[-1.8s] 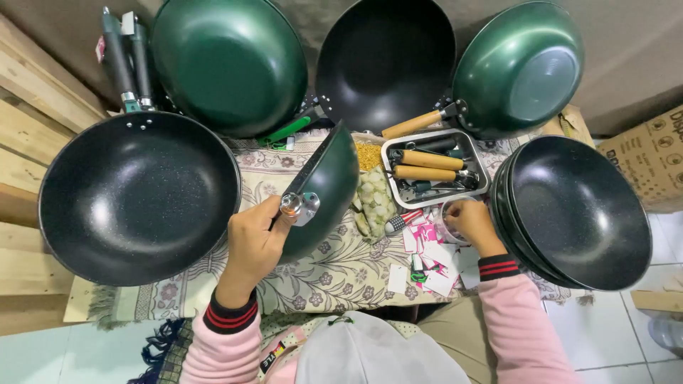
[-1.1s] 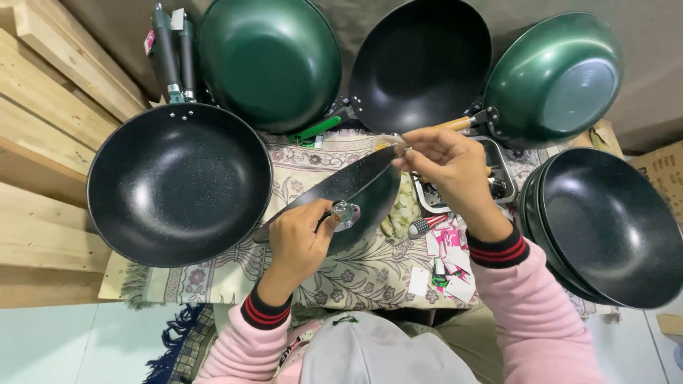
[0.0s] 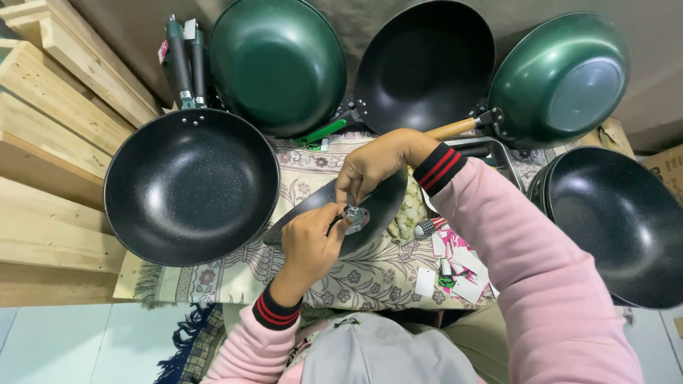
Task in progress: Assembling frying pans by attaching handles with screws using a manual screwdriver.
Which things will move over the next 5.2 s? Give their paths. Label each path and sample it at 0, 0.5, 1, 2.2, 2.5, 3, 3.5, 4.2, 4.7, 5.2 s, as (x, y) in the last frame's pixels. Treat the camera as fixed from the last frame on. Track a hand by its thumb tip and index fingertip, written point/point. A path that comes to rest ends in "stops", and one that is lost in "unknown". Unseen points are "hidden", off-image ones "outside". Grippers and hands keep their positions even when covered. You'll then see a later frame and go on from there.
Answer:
green wok with speckled black interior: (347, 213) (348, 214) (338, 213) (348, 169) (345, 166) (345, 169) (349, 174) (342, 182) (349, 182) (348, 177)
metal handle bracket: (355, 218) (355, 218) (354, 215) (343, 198) (341, 195) (341, 198) (341, 200) (324, 199) (329, 199) (337, 202)
left hand: (347, 213)/(343, 222) (349, 213)/(344, 222) (344, 212)/(350, 213) (346, 195)/(355, 194) (340, 193)/(351, 192) (343, 196)/(352, 195) (338, 201)/(347, 201) (321, 199)/(325, 216) (329, 196)/(335, 213) (338, 200)/(345, 202)
right hand: (354, 214)/(341, 222) (355, 206)/(349, 210) (366, 199)/(331, 186) (354, 205)/(354, 200) (354, 204)/(358, 191) (353, 205)/(352, 199) (368, 206)/(369, 201) (481, 224)/(475, 220) (472, 230)/(471, 224) (475, 227)/(479, 223)

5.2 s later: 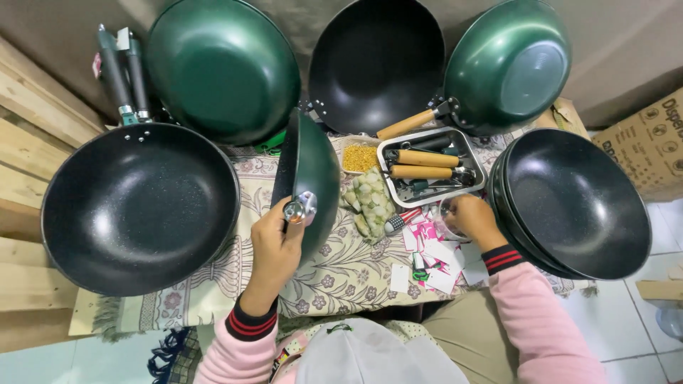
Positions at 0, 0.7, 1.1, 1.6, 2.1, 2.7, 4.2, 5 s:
metal handle bracket: (300, 208) (314, 219) (314, 220) (311, 219) (310, 217) (313, 220) (320, 220) (321, 222)
left hand: (300, 206)/(309, 207) (316, 217)/(324, 204) (315, 218)/(324, 205) (313, 216)/(321, 204) (311, 216)/(320, 202) (318, 217)/(327, 204) (325, 217)/(329, 204) (326, 218)/(327, 210)
right hand: (448, 216)/(452, 212) (328, 208)/(325, 201) (325, 206)/(317, 206) (328, 209)/(326, 206) (330, 220)/(327, 215) (331, 204)/(321, 206) (334, 208)/(328, 205) (332, 212)/(330, 206)

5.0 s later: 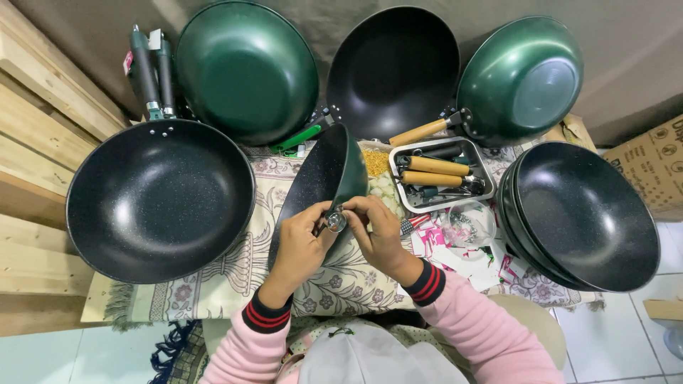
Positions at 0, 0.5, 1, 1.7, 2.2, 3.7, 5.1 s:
metal handle bracket: (336, 220) (339, 217) (339, 212) (347, 204) (350, 204) (335, 187) (334, 192)
left hand: (342, 215)/(342, 209) (340, 215)/(342, 203) (337, 219)/(339, 216) (335, 220)/(327, 222) (339, 219)/(330, 228) (323, 201)/(318, 214) (321, 204)/(317, 218)
right hand: (347, 211)/(345, 205) (338, 225)/(336, 195) (336, 215)/(328, 201) (350, 194)/(339, 190) (354, 192)/(344, 192) (460, 204)/(456, 194) (459, 222)/(456, 218)

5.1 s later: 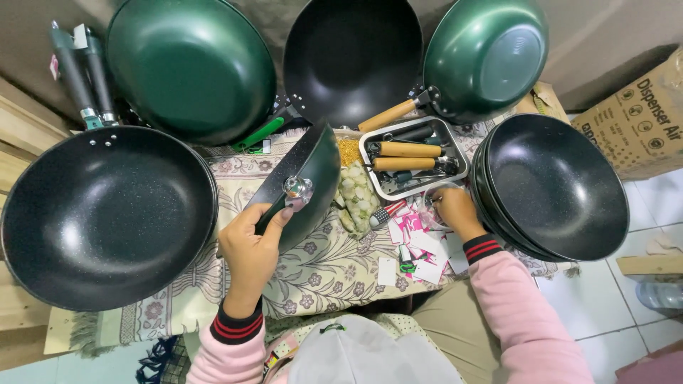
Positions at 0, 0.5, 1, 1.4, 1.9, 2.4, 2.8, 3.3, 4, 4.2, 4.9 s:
green wok with speckled black interior: (293, 187) (293, 190) (286, 193) (287, 193) (277, 207) (274, 212) (274, 212) (275, 210) (285, 191) (285, 185) (285, 173)
metal handle bracket: (298, 191) (301, 192) (303, 194) (310, 198) (319, 208) (315, 211) (315, 210) (312, 210) (298, 196) (297, 192) (294, 183)
left hand: (285, 205)/(282, 220) (287, 205)/(283, 221) (290, 208)/(284, 224) (295, 212)/(287, 225) (301, 222)/(293, 233) (296, 222)/(287, 236) (296, 221)/(287, 236) (295, 221)/(284, 234) (284, 208)/(291, 213) (285, 206)/(294, 210) (290, 201)/(296, 198)
right hand: (437, 202)/(434, 198) (430, 202)/(430, 199) (433, 203)/(431, 199) (412, 178)/(411, 169) (298, 204)/(288, 204) (299, 214)/(294, 220) (299, 217)/(294, 222) (294, 215)/(290, 225) (344, 139)/(340, 130) (399, 156)/(397, 148) (444, 206)/(444, 208)

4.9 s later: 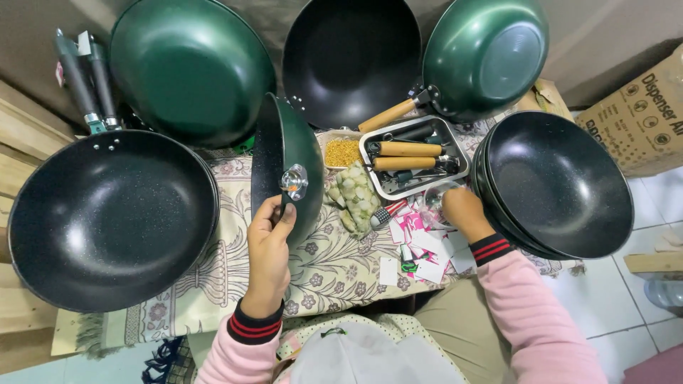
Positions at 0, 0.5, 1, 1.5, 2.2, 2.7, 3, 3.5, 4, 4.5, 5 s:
green wok with speckled black interior: (286, 173) (281, 173) (280, 177) (279, 180) stops
metal handle bracket: (295, 182) (291, 181) (302, 186) (306, 191) (311, 192) (307, 193) (308, 193) (305, 194) (300, 192) (301, 192) (306, 193)
left hand: (292, 201)/(297, 198) (292, 200)/(296, 196) (302, 203)/(307, 203) (309, 209)/(315, 210) stops
right hand: (448, 205)/(448, 207) (443, 208)/(449, 209) (383, 187)/(390, 183) (311, 208)/(312, 204) (314, 205)/(306, 209) (317, 208)/(316, 202) (313, 208)/(312, 205) (311, 207)/(312, 205) (311, 217)/(310, 201) (310, 215)/(306, 203) (312, 205)/(306, 205)

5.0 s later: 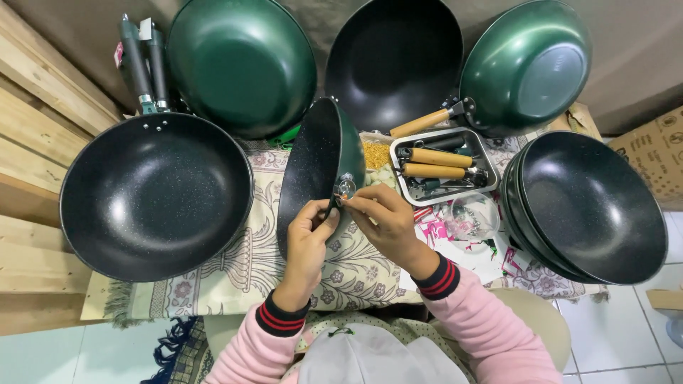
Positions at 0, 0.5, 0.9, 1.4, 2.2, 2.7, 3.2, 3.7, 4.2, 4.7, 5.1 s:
green wok with speckled black interior: (320, 175) (320, 175) (320, 177) (321, 177) (323, 181) (330, 194) (358, 231) (343, 241) (345, 235) (350, 227) (352, 225)
metal handle bracket: (345, 188) (344, 189) (348, 191) (348, 191) (350, 193) (374, 186) (407, 150) (384, 158) (358, 148) (336, 144) (335, 141)
stars-and-stripes screwdriver: (422, 213) (422, 213) (422, 213) (422, 213) (422, 213) (422, 213) (422, 212) (422, 211) (422, 210) (436, 207) (448, 205)
left hand: (343, 206)/(350, 207) (344, 206)/(351, 207) (347, 207)/(353, 205) (345, 206)/(349, 201) (347, 209)/(351, 210) (374, 214)/(372, 203) (414, 211)/(404, 173) (324, 175)/(314, 164) (291, 184)/(294, 170) (281, 200)/(281, 179) (283, 200)/(283, 178)
right hand: (350, 200)/(345, 199) (351, 199)/(345, 202) (349, 205)/(351, 204) (348, 202)/(345, 202) (353, 202)/(348, 204) (373, 200)/(375, 197) (411, 196)/(406, 159) (391, 190)/(382, 169) (421, 207)/(411, 204) (416, 219)/(409, 205) (443, 216)/(440, 195)

